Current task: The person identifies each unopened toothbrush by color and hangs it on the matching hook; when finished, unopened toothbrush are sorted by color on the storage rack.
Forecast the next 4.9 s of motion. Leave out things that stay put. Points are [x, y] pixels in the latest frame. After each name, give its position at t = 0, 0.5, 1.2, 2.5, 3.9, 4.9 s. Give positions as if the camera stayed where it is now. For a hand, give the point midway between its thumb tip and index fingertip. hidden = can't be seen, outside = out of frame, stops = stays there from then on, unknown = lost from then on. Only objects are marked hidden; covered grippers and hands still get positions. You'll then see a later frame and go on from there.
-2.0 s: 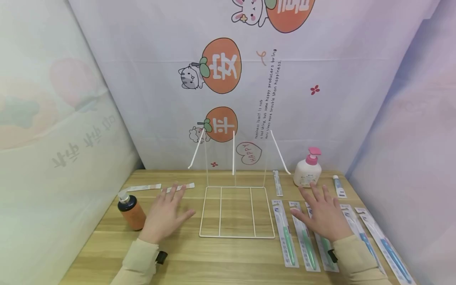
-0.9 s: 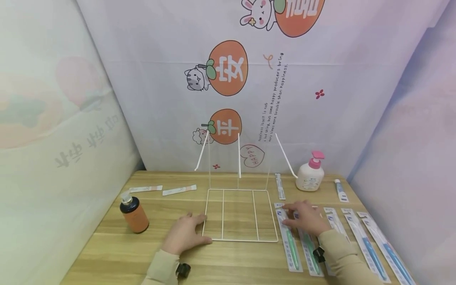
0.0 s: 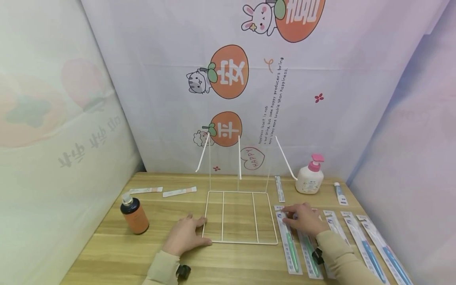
packaged green toothbrush: [288, 239] [290, 238] [290, 239] [243, 205] [238, 165] [237, 160]
right hand: [287, 217] [288, 215] [287, 215] [248, 196] [243, 153] [245, 152]

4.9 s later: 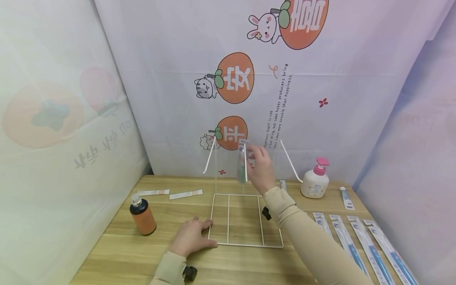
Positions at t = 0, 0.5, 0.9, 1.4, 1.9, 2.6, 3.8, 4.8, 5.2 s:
packaged green toothbrush: [312, 242] [312, 242] [312, 242] [312, 242] [312, 242] [316, 246] [315, 241] [273, 212] [257, 214]
right hand: [250, 155] [256, 159] [284, 179] [312, 214] [316, 224] [309, 223] [308, 215] [271, 193] [256, 198]

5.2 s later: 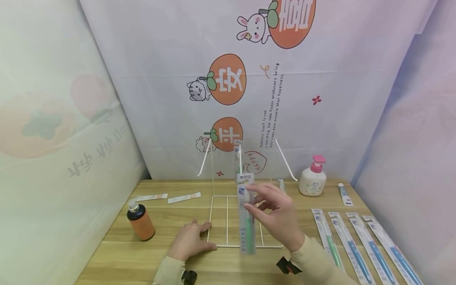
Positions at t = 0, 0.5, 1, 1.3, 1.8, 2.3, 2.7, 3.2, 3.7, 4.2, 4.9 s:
packaged green toothbrush: [247, 214] [241, 207] [239, 186] [239, 179] [238, 174] [239, 173] [239, 173] [243, 172] stops
right hand: [251, 198] [245, 193] [245, 177] [245, 169] [245, 163] [245, 163] [245, 163] [258, 172] [292, 195] [323, 215] [325, 222]

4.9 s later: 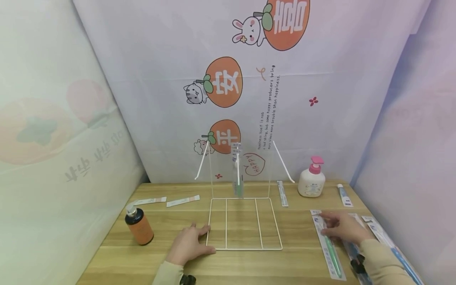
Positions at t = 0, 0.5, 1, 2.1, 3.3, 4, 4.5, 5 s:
packaged green toothbrush: [328, 245] [328, 244] [327, 244] [271, 223] [240, 201] [237, 186] stops
right hand: [325, 223] [324, 220] [324, 217] [271, 200] [244, 189] [242, 177] stops

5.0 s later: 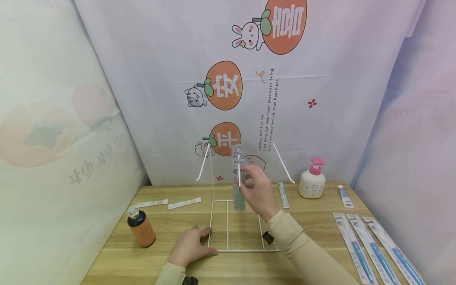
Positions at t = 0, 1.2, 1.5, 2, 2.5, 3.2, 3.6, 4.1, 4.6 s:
packaged blue toothbrush: [354, 249] [354, 249] [354, 249] [354, 249] [354, 249] [345, 235] [348, 236] hidden [313, 211]
right hand: [243, 176] [293, 192] [321, 198] [347, 216] [347, 222] [344, 222] [343, 219] [328, 199] [311, 193]

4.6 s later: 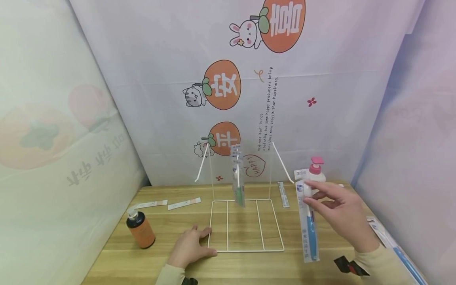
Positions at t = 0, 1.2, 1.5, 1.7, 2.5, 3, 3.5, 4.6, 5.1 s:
packaged blue toothbrush: [307, 216] [282, 196] [276, 183] [273, 176] [271, 168] stops
right hand: [311, 193] [289, 182] [284, 170] [281, 163] [277, 155] [278, 156] [279, 158] [330, 205] [362, 219]

